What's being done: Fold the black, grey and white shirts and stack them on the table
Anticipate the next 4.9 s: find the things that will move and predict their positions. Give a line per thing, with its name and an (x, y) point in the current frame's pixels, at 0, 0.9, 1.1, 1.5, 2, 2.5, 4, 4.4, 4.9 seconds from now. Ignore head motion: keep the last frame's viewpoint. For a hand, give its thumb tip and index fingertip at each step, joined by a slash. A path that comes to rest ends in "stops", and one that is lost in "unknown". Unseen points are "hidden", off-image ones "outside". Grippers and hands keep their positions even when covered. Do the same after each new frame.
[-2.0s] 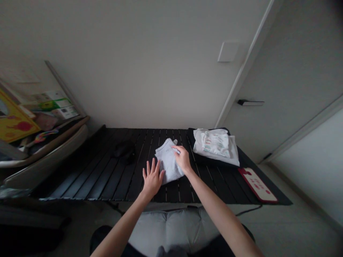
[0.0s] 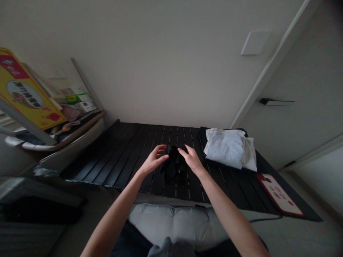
black "Sunday Funday" shirt: (173, 163) (172, 164) (173, 162) (172, 149) (174, 148) (175, 150) (175, 160) (182, 160) (183, 160)
left hand: (167, 157)/(166, 147) (156, 147)/(157, 149) (160, 151)/(160, 143) (147, 137)/(148, 129) (166, 151)/(165, 149) (160, 162)/(163, 152) (151, 145)/(151, 142) (165, 140)/(163, 134) (184, 155)/(181, 144)
right hand: (179, 149)/(177, 149) (185, 153)/(186, 154) (185, 145)/(186, 146) (191, 129)/(191, 127) (183, 148)/(186, 143) (196, 160)/(192, 151) (159, 175)/(153, 169) (164, 177)/(160, 171) (182, 172)/(182, 169)

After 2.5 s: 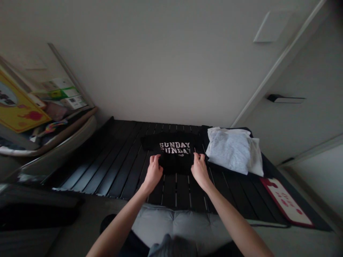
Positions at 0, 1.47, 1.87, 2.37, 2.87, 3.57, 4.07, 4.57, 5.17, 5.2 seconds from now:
black "Sunday Funday" shirt: (175, 152) (174, 165) (182, 165) (184, 164) (175, 164) (169, 163) (161, 164) stops
left hand: (158, 167)/(161, 156) (147, 148)/(148, 144) (163, 143)/(161, 135) (184, 157)/(181, 145) (168, 157)/(168, 147) (189, 190)/(187, 172) (180, 201)/(180, 179) (184, 191)/(186, 173) (178, 183)/(178, 178) (177, 183)/(177, 179)
right hand: (197, 164)/(194, 154) (157, 185)/(150, 177) (163, 186)/(158, 179) (183, 179)/(182, 175) (186, 159)/(194, 153) (180, 142)/(179, 139) (157, 152)/(154, 152) (171, 149)/(171, 149) (170, 139)/(166, 139) (169, 138)/(166, 138)

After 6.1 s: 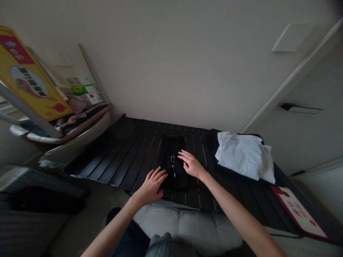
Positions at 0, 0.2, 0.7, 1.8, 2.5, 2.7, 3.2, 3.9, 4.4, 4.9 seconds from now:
light grey shirt: (240, 155) (240, 155) (240, 155) (240, 155) (240, 155) (240, 155) (240, 155) (232, 169) (190, 181) (138, 163)
black "Sunday Funday" shirt: (173, 163) (173, 163) (175, 175) (177, 165) (243, 150) (246, 151) (246, 151) (231, 148) (188, 143) (135, 137)
white patterned shirt: hidden hidden hidden hidden hidden hidden hidden (250, 152) (192, 160) (146, 145)
plain white shirt: (267, 165) (267, 165) (267, 165) (267, 165) (267, 165) (267, 165) (271, 153) (260, 152) (207, 150) (162, 140)
bulky black garment: (228, 173) (228, 173) (228, 173) (228, 173) (228, 173) (228, 173) (228, 173) (274, 130) (224, 130) (172, 132)
left hand: (160, 190)/(169, 175) (164, 198)/(168, 177) (158, 202)/(166, 198) (167, 166)/(166, 156) (210, 165)/(210, 157) (204, 174)/(206, 167) (212, 161)/(213, 158) unknown
right hand: (185, 163)/(177, 157) (182, 188)/(177, 172) (193, 206)/(184, 198) (187, 164)/(187, 162) (249, 153)/(255, 147) (233, 160)/(234, 153) (262, 155)/(269, 154) (261, 148)/(257, 149) (217, 135)/(212, 133) (166, 124)/(165, 128)

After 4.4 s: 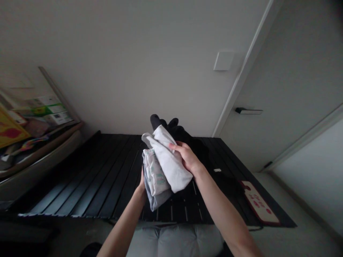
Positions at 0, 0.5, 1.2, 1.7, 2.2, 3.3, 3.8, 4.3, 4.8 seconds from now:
light grey shirt: (153, 196) (100, 186) (55, 189) (55, 189) (55, 189) hidden hidden hidden hidden
black "Sunday Funday" shirt: (154, 156) (95, 158) (52, 172) (52, 172) (52, 172) hidden hidden hidden hidden
white patterned shirt: (155, 173) (110, 164) (78, 166) hidden hidden hidden hidden hidden hidden
plain white shirt: (171, 160) (128, 157) (100, 169) (68, 172) (35, 197) stops
bulky black garment: (183, 139) (138, 147) (115, 177) (91, 160) (101, 174) (83, 165) (69, 167) (71, 170) (66, 172)
black T-shirt with small logo: (222, 178) (222, 178) (222, 178) (222, 178) (222, 178) (126, 181) (133, 179) (135, 177) (146, 175)
left hand: (148, 164)/(157, 163) (100, 157)/(102, 161) (112, 159)/(110, 164) (70, 160)/(69, 159) (99, 158)/(97, 156) (85, 159)/(90, 157) (94, 154)/(95, 149) (103, 171)/(109, 161) (92, 180)/(96, 177)
right hand: (169, 146)/(168, 144) (126, 141)/(128, 145) (120, 148)/(118, 154) (106, 133)/(104, 141) (113, 152)/(118, 155) (133, 158)/(133, 159) (138, 157)/(139, 160) (146, 174)/(149, 171) (168, 169)/(168, 166)

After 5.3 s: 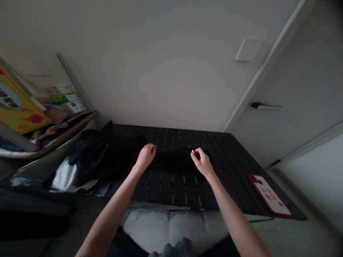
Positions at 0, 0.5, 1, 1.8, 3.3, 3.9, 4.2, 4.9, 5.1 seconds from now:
black T-shirt with small logo: (174, 160) (188, 172) (187, 170) (177, 166) (177, 158) (173, 144) (170, 144) (173, 148) (174, 161)
left hand: (154, 149)/(158, 148) (185, 166)/(187, 156) (199, 165)/(195, 160) (147, 161)/(148, 156) (159, 153)/(156, 149) (136, 132)/(136, 123) (147, 137)/(143, 129) (163, 169)/(165, 167) (179, 180)/(180, 180)
right hand: (193, 154)/(194, 155) (202, 157)/(204, 155) (198, 149)/(201, 142) (210, 154)/(211, 150) (203, 149)/(208, 144) (216, 135)/(220, 128) (199, 142)/(203, 136) (176, 166)/(166, 158) (184, 171)/(172, 165)

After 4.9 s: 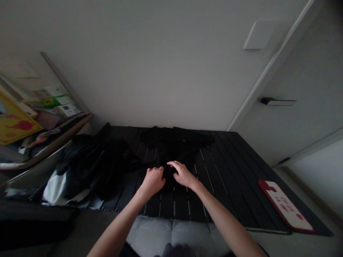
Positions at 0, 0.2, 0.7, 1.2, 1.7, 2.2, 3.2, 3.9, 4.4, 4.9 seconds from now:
black T-shirt with small logo: (174, 153) (175, 168) (176, 174) (180, 178) (179, 177) (180, 176) (189, 179) (190, 178) (189, 181) (197, 181)
left hand: (163, 178)/(165, 175) (181, 193)/(183, 192) (154, 184)/(153, 175) (137, 183)/(137, 178) (156, 157)/(155, 151) (148, 145)/(133, 139) (179, 140)/(174, 127) (164, 163)/(162, 156) (151, 198)/(147, 192) (192, 235)/(198, 214)
right hand: (177, 174)/(166, 165) (186, 179)/(173, 173) (191, 176)/(196, 186) (230, 186)/(228, 188) (192, 177)/(194, 176) (188, 175)/(188, 173) (188, 174)/(190, 169) (189, 175)/(191, 170) (189, 175)/(191, 170) (186, 170)/(186, 169)

